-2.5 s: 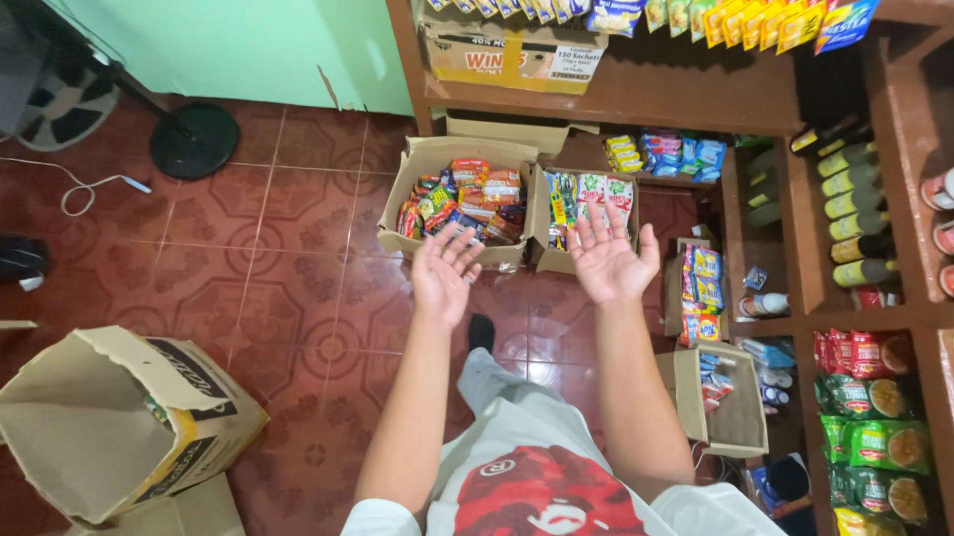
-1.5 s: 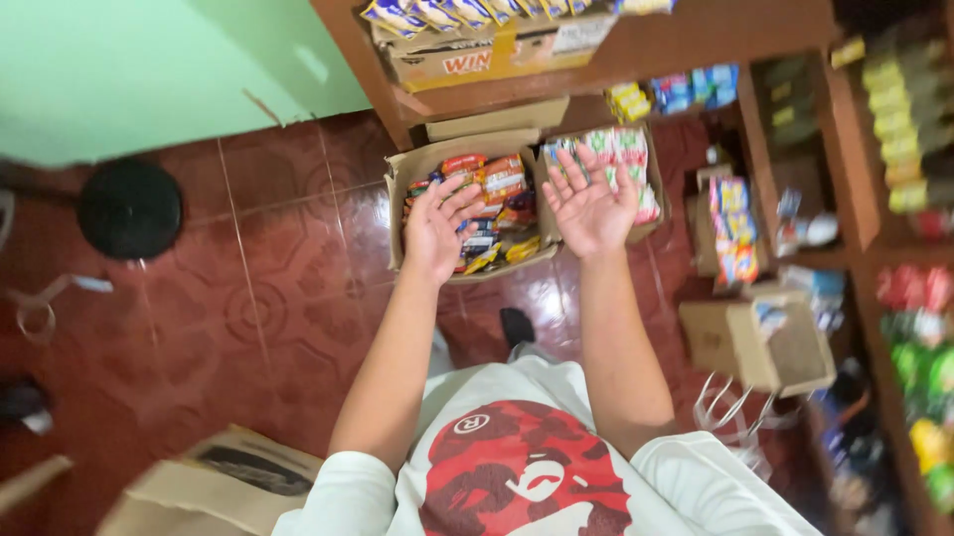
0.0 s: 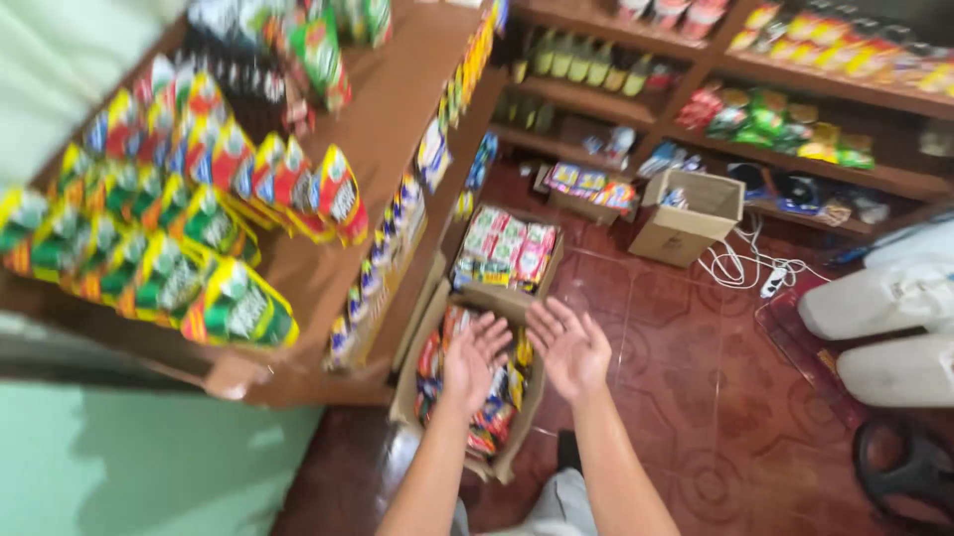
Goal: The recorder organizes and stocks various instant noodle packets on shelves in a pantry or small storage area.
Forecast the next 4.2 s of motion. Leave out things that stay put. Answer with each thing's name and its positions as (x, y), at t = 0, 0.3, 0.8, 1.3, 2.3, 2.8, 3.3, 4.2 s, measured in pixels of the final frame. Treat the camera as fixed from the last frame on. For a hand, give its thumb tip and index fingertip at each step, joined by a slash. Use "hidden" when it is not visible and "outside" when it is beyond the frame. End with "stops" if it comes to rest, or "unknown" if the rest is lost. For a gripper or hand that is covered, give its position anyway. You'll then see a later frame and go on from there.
yellow instant noodle packet: (514, 380) (514, 380) (514, 380) (514, 380) (533, 379) (542, 379) (525, 370) (523, 379)
left hand: (465, 322)/(490, 309) (484, 313)/(509, 308) (507, 341)/(526, 336) (525, 367)/(531, 360) (536, 375)/(543, 380) (531, 370)/(534, 366) (518, 361)/(520, 360) (502, 362)/(503, 364)
right hand: (587, 311)/(549, 296) (600, 326)/(567, 305) (614, 359)/(583, 337) (577, 365)/(563, 353) (540, 367)/(540, 378) (550, 369)/(542, 370) (541, 365)/(538, 367) (546, 371)/(537, 369)

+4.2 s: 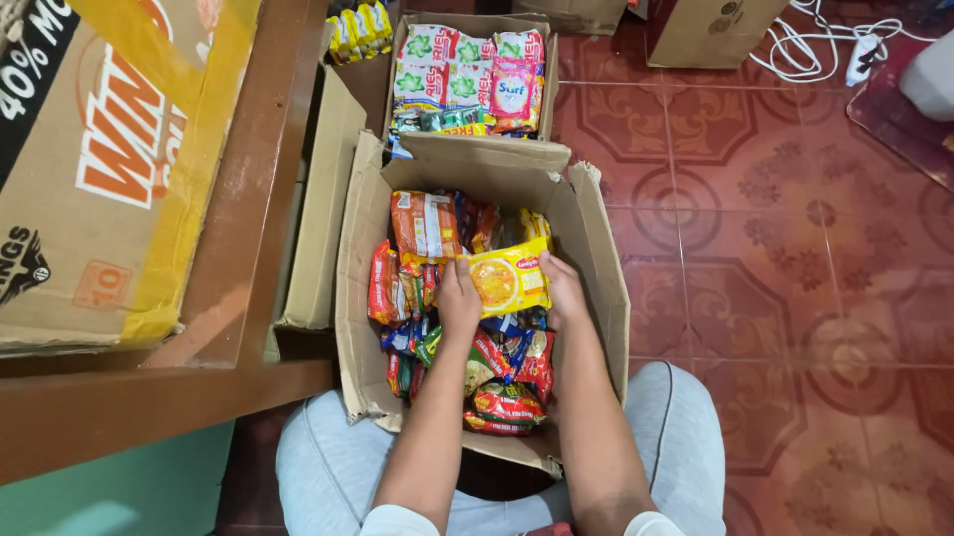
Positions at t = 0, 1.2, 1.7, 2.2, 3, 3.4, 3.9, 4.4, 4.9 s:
left hand: (462, 259)/(467, 263) (603, 140)/(727, 121) unknown
right hand: (543, 252)/(527, 254) outside/(811, 213) unknown

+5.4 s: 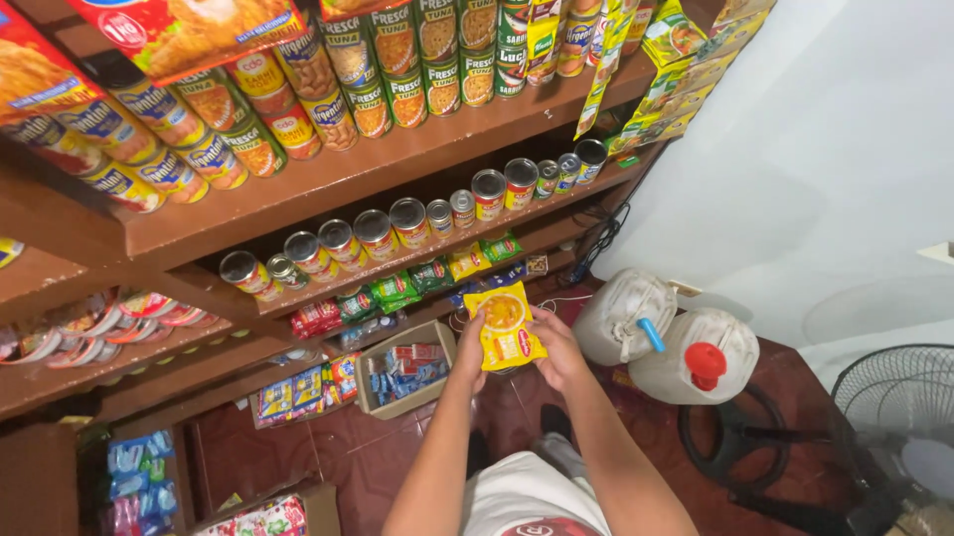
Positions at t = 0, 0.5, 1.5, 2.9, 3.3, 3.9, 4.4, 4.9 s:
yellow instant noodle packet: (505, 326) (520, 299) (516, 277) (465, 244) (465, 244) (463, 244) stops
left hand: (476, 309)/(498, 306) (489, 302)/(499, 300) (510, 300)/(490, 290) (484, 272)/(458, 256) (483, 276)/(460, 260) (483, 277)/(460, 261) (469, 288)/(464, 284) (456, 301)/(454, 292)
right hand: (532, 321)/(525, 306) (536, 296)/(530, 285) (530, 278)/(525, 269) (473, 248)/(474, 232) (466, 260)/(458, 245) (466, 262)/(456, 244) (470, 284)/(470, 263) (476, 292)/(467, 284)

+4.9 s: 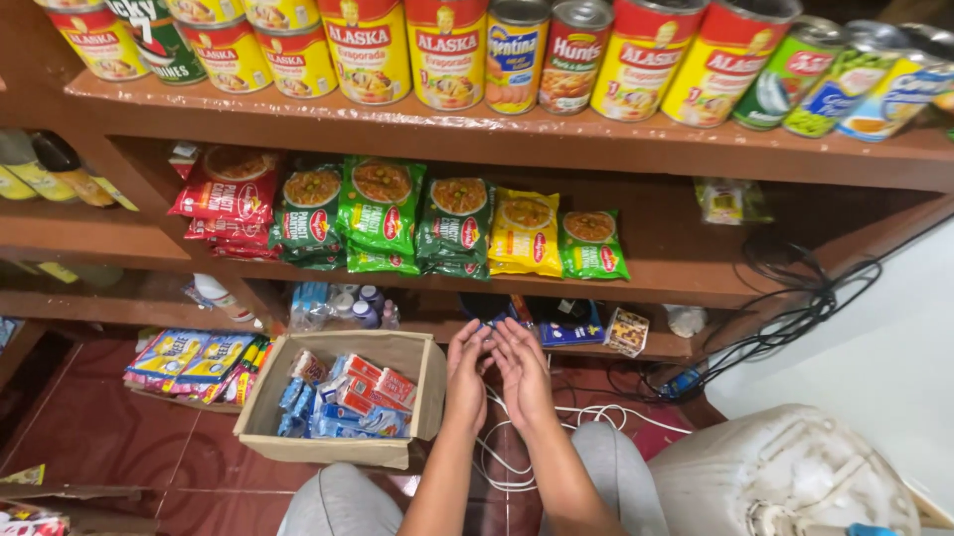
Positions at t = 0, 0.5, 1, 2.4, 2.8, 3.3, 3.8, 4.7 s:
left hand: (473, 339)/(477, 323) (466, 345)/(476, 325) (434, 344)/(458, 330) unknown
right hand: (517, 341)/(506, 321) (493, 341)/(479, 322) (495, 334)/(462, 326) unknown

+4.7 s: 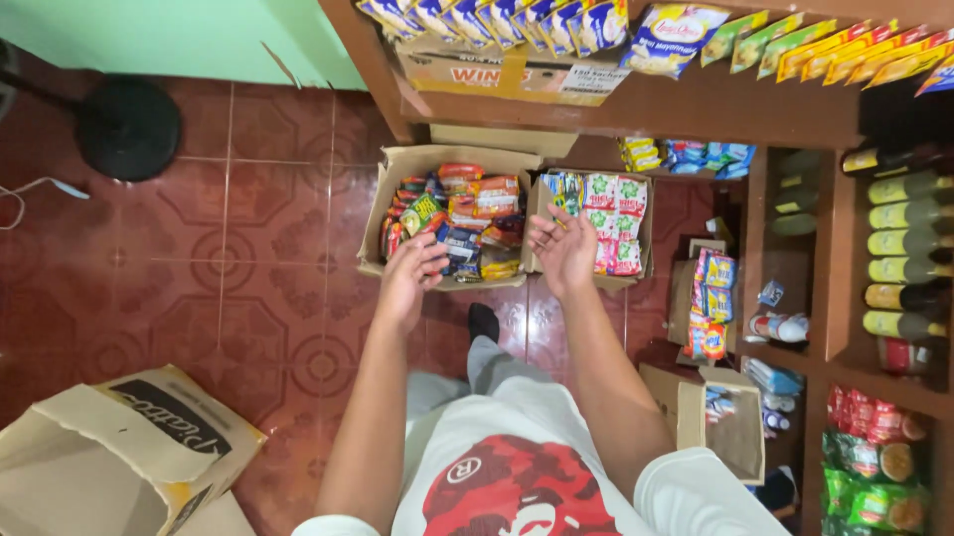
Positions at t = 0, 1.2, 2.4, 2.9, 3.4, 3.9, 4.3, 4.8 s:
yellow instant noodle packet: (501, 270) (501, 270) (501, 270) (501, 270) (486, 262) (489, 253) (484, 246) (478, 243)
left hand: (418, 249)/(432, 242) (437, 107)/(456, 119) (423, 152)/(434, 170) (443, 224)/(449, 234) (462, 243)/(470, 247) (465, 244)/(472, 250) (468, 234)/(473, 238) (472, 206)/(478, 222)
right hand: (584, 214)/(550, 210) (572, 211)/(556, 181) (416, 218)/(428, 202) (445, 239)/(450, 240) (478, 256)/(488, 265) (480, 256)/(483, 267) (481, 253)/(480, 253) (478, 263)/(481, 256)

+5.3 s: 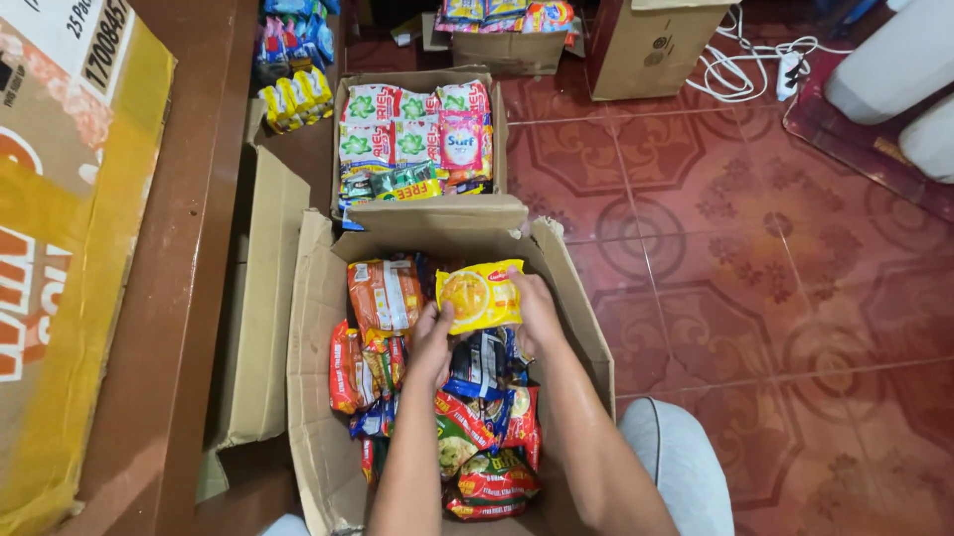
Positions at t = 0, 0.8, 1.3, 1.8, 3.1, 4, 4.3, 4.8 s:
yellow instant noodle packet: (480, 295) (488, 293) (471, 313) (470, 317) (468, 312) (920, 35) hidden hidden
left hand: (446, 301)/(458, 301) (438, 303)/(451, 308) (428, 300)/(440, 296) (421, 300)/(442, 314) (404, 292)/(455, 284) (469, 6)/(655, 86) unknown
right hand: (509, 275)/(507, 277) (514, 271)/(504, 270) (503, 276)/(489, 285) (513, 280)/(502, 291) (500, 282)/(486, 285) (950, 151)/(742, 157) unknown

